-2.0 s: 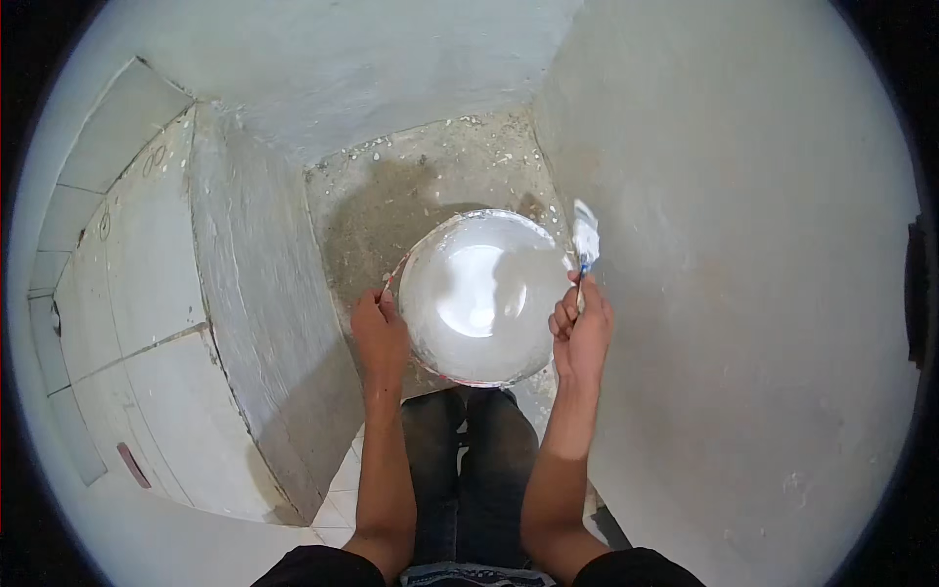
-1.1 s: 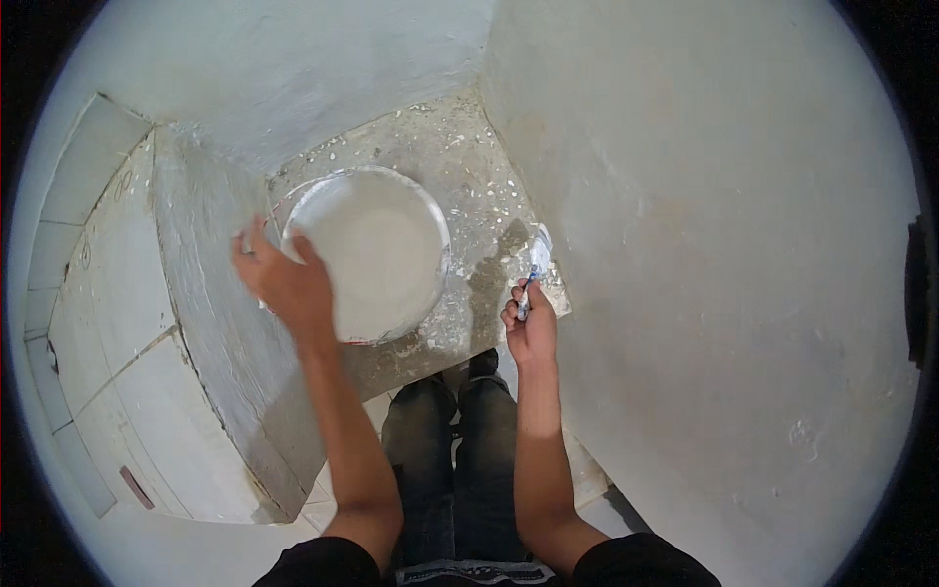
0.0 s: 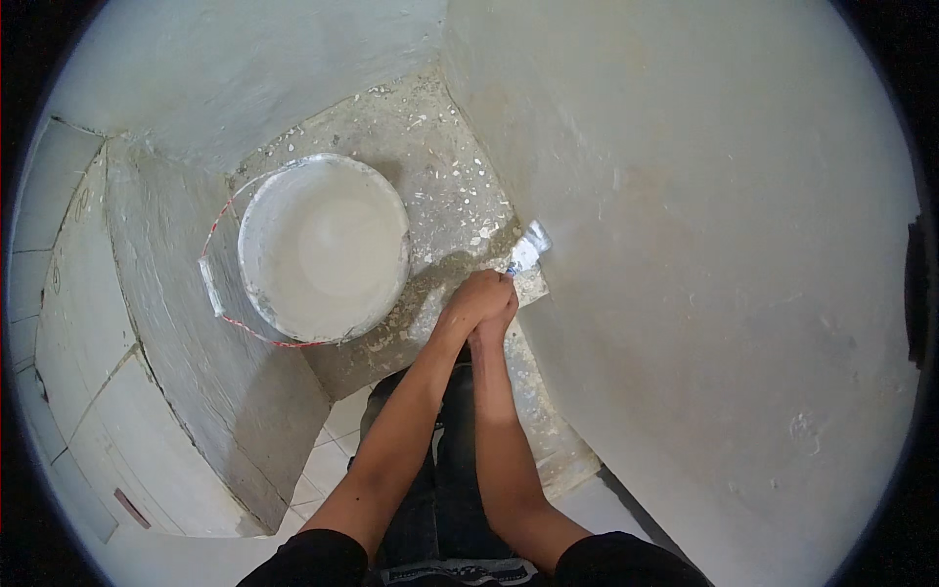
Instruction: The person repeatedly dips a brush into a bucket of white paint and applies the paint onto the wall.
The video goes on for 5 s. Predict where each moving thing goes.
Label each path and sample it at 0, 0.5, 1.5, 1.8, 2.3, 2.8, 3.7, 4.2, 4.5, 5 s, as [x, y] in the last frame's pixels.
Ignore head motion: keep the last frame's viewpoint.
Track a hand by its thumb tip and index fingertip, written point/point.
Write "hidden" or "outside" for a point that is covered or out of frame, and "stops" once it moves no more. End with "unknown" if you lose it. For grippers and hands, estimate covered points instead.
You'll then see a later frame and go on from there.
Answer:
paintbrush with blue handle: [522, 257] [613, 293] [651, 256] [571, 230] [637, 234] [550, 269] [553, 268] [530, 290] [579, 296] [610, 250]
left hand: [505, 283]/[494, 287] [579, 329]/[566, 329] [619, 304]/[603, 299] [539, 263]/[535, 272] [601, 288]/[581, 283] [533, 298]/[524, 304] [535, 296]/[518, 302] [519, 312]/[507, 318] [563, 329]/[548, 321] [574, 292]/[567, 287]
right hand: [502, 281]/[496, 279] [547, 327]/[554, 315] [602, 307]/[587, 297] [527, 264]/[522, 261] [599, 289]/[584, 285] [524, 298]/[515, 296] [532, 297]/[518, 293] [514, 312]/[504, 309] [528, 341]/[529, 325] [557, 286]/[546, 278]

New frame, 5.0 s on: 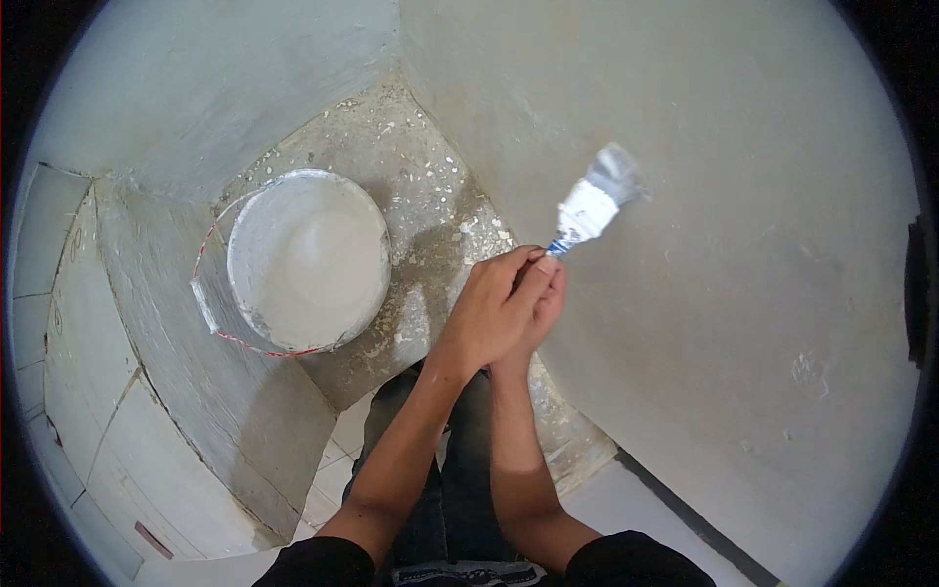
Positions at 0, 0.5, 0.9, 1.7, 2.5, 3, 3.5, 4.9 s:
paintbrush with blue handle: [581, 219] [539, 222] [515, 177] [482, 208] [320, 253] [327, 245] [304, 252] [478, 134]
left hand: [548, 265]/[542, 262] [522, 258]/[511, 265] [491, 222]/[490, 228] [479, 237]/[475, 242] [313, 303]/[311, 294] [284, 289]/[288, 284] [300, 280]/[318, 282] [470, 163]/[495, 176]
right hand: [532, 263]/[521, 257] [515, 271]/[508, 266] [492, 243]/[484, 240] [491, 249]/[484, 248] [342, 268]/[352, 285] [334, 257]/[342, 262] [322, 264]/[333, 280] [478, 173]/[480, 181]

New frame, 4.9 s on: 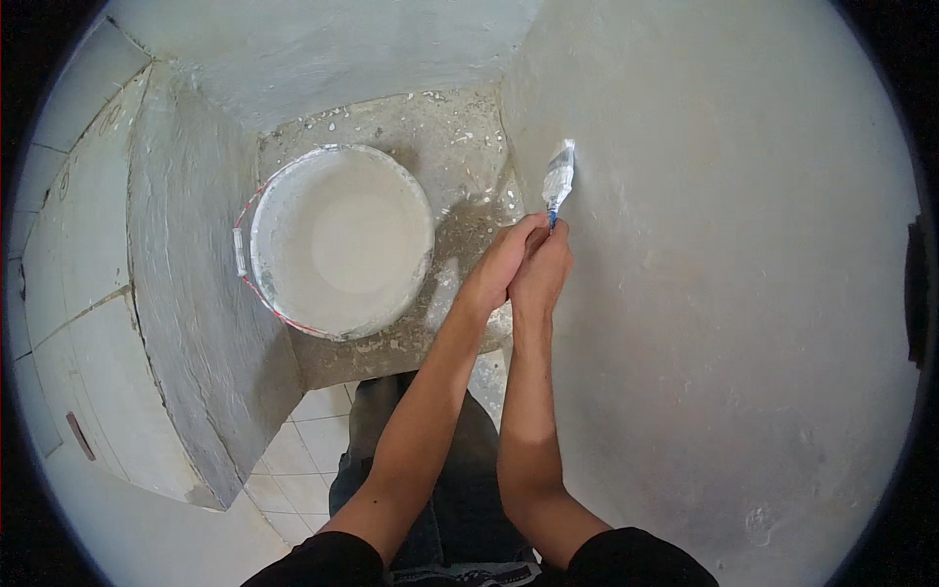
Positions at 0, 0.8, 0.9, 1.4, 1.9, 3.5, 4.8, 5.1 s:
paintbrush with blue handle: [556, 191] [561, 208] [556, 231] [516, 175] [544, 158] [516, 173] [588, 185] [534, 202]
left hand: [538, 216]/[554, 237] [544, 229]/[555, 249] [540, 258]/[545, 279] [518, 189]/[504, 211] [526, 192]/[518, 198] [521, 191]/[504, 197] [568, 238]/[554, 230] [526, 233]/[517, 232]
right hand: [540, 228]/[538, 235] [552, 235]/[532, 242] [536, 258]/[527, 265] [519, 199]/[501, 197] [531, 203]/[511, 200] [514, 249]/[497, 248] [514, 290]/[500, 288] [510, 294]/[496, 293]

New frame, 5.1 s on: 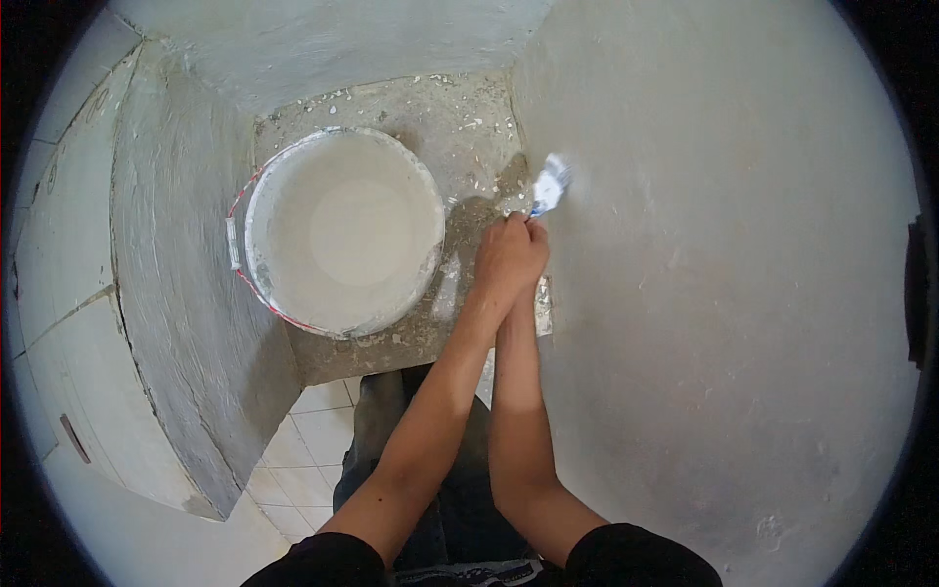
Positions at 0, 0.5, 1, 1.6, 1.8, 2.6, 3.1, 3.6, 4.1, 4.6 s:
paintbrush with blue handle: [544, 192] [605, 217] [533, 227] [336, 243] [325, 259] [372, 199] [372, 199] [371, 214] [359, 212] [287, 75]
left hand: [537, 226]/[527, 224] [580, 269]/[570, 250] [545, 254]/[526, 256] [336, 305]/[377, 312] [327, 284]/[357, 290] [355, 202]/[376, 206] [361, 215]/[377, 226] [362, 224]/[381, 236] [358, 236]/[375, 249] [295, 181]/[311, 156]
right hand: [516, 288]/[501, 286] [506, 291]/[493, 289] [509, 255]/[492, 253] [361, 290]/[346, 323] [339, 278]/[324, 302] [357, 202]/[357, 210] [367, 221]/[362, 235] [368, 232]/[359, 248] [369, 242]/[364, 255] [309, 171]/[284, 205]

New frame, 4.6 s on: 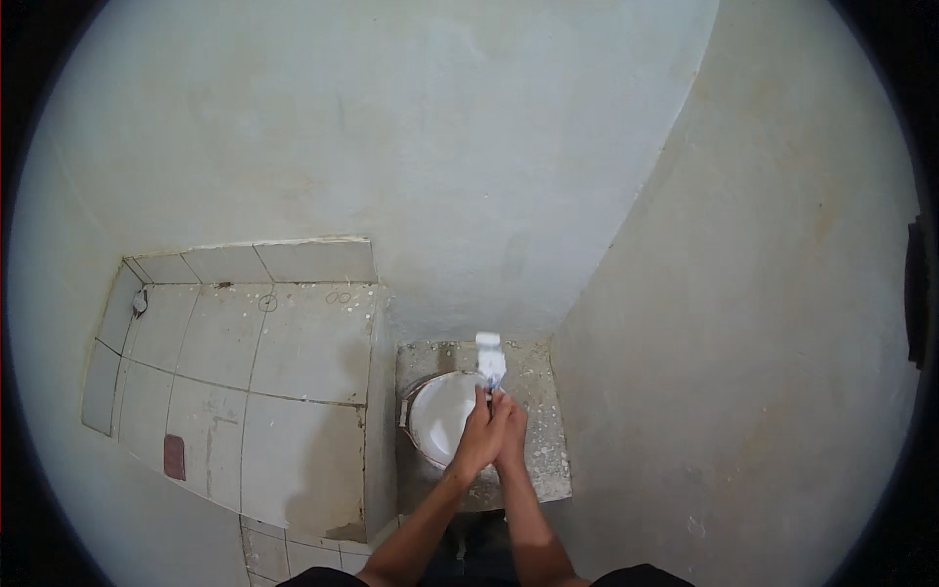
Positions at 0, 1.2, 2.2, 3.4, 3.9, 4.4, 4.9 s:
paintbrush with blue handle: [491, 367] [587, 148] [575, 227] [589, 121] [562, 144] [594, 133] [564, 207]
left hand: [502, 397]/[489, 390] [609, 188]/[589, 183] [582, 250]/[568, 249] [606, 160]/[597, 168] [561, 183]/[568, 192] [576, 181]/[591, 206] [582, 236]/[578, 252]
right hand: [496, 395]/[484, 402] [590, 181]/[578, 199] [566, 244]/[559, 249] [595, 157]/[578, 166] [582, 163]/[576, 187] [601, 162]/[608, 147] [581, 226]/[576, 243]

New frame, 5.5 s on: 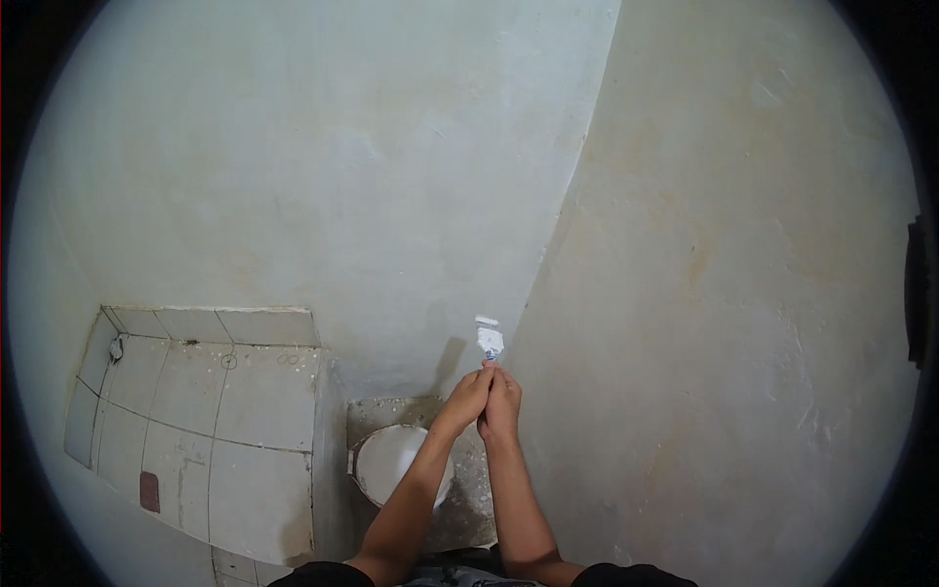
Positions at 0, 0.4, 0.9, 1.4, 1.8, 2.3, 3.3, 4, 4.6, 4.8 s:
white paint bucket: [403, 468] [403, 468] [403, 468] [402, 466] [395, 468] [401, 470] [453, 385] [482, 389] [476, 449] [473, 461]
paintbrush with blue handle: [490, 343] [464, 391] [428, 459] [420, 473] [417, 482] [435, 474] hidden hidden [480, 482] [480, 493]
left hand: [488, 363]/[496, 380] [420, 413]/[418, 424] [384, 467]/[360, 463] [376, 452]/[373, 457] [405, 454]/[409, 464] [425, 439]/[425, 460] [469, 398]/[466, 414] [494, 406]/[475, 423] [495, 460]/[480, 473] [499, 471]/[485, 483]
right hand: [496, 363]/[484, 366] [471, 407]/[462, 410] [432, 462]/[426, 466] [430, 479]/[426, 485] [421, 485]/[420, 485] [434, 473]/[435, 474] [477, 438]/[472, 448] [472, 457]/[469, 466] [486, 479]/[481, 482] [488, 493]/[484, 496]

